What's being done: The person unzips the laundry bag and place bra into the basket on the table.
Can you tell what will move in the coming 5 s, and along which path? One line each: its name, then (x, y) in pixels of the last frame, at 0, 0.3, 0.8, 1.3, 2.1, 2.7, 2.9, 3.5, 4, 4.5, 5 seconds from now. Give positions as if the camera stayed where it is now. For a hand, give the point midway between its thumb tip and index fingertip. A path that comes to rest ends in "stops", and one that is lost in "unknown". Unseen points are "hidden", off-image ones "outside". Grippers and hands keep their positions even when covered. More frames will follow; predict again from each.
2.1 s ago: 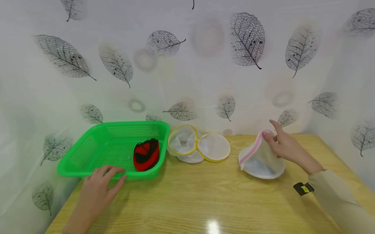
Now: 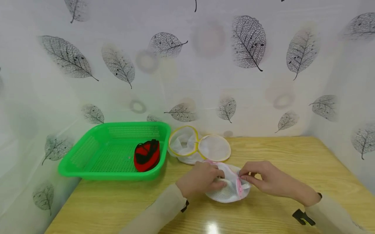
white mesh laundry bag with pink zipper: (229, 183) (228, 184) (226, 184) (226, 184) (226, 178) (220, 172) (220, 171) (219, 171) (219, 170) (220, 171) (221, 173)
left hand: (223, 184) (223, 183) (223, 183) (223, 184) (222, 182) (226, 194) (224, 195) (218, 198) (223, 195) (221, 197) (217, 199)
right hand: (240, 179) (237, 191) (234, 195) (240, 197) (238, 194) (233, 191) (233, 192) (234, 190) (230, 197) stops

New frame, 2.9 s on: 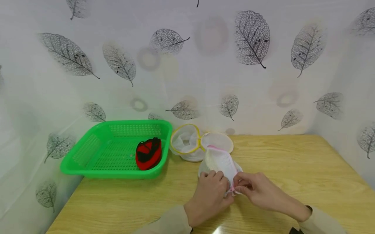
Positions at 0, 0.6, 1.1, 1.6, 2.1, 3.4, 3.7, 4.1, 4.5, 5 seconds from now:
left hand: (227, 193) (221, 197) (225, 194) (223, 196) (219, 198) (212, 198) (210, 196) (212, 189) (218, 187) (217, 187)

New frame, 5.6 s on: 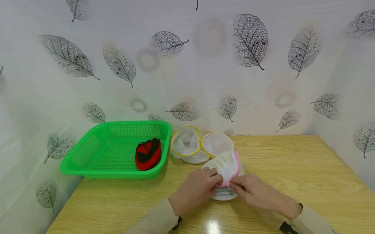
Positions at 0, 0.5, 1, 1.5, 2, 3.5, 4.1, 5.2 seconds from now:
left hand: (217, 186) (217, 184) (216, 184) (217, 184) (217, 184) (215, 186) (215, 187) (225, 180)
right hand: (233, 191) (233, 186) (233, 183) (231, 180) (237, 179) (237, 178) (239, 177) (235, 180)

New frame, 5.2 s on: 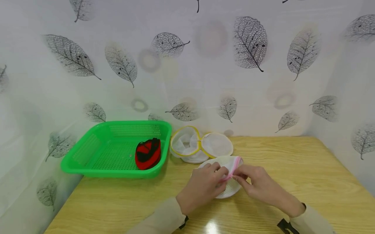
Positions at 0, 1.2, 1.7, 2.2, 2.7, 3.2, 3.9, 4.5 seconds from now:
right hand: (234, 179) (235, 175) (236, 173) (237, 169) (237, 167) (237, 166) (239, 164) (238, 162)

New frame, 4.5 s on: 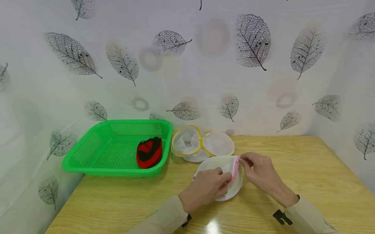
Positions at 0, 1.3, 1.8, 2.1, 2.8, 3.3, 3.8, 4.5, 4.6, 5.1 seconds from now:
right hand: (240, 162) (242, 159) (243, 159) (243, 158) (245, 162) (244, 164) (244, 168) (243, 171) (242, 169) (236, 166)

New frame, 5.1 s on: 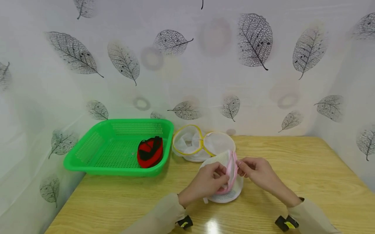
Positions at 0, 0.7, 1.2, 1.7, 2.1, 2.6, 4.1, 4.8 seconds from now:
left hand: (229, 177) (212, 165) (205, 167) (207, 170) (208, 170) (204, 173) (206, 177) (208, 178)
right hand: (237, 166) (240, 169) (249, 165) (228, 178) (226, 180) (228, 181) (235, 174) (232, 178)

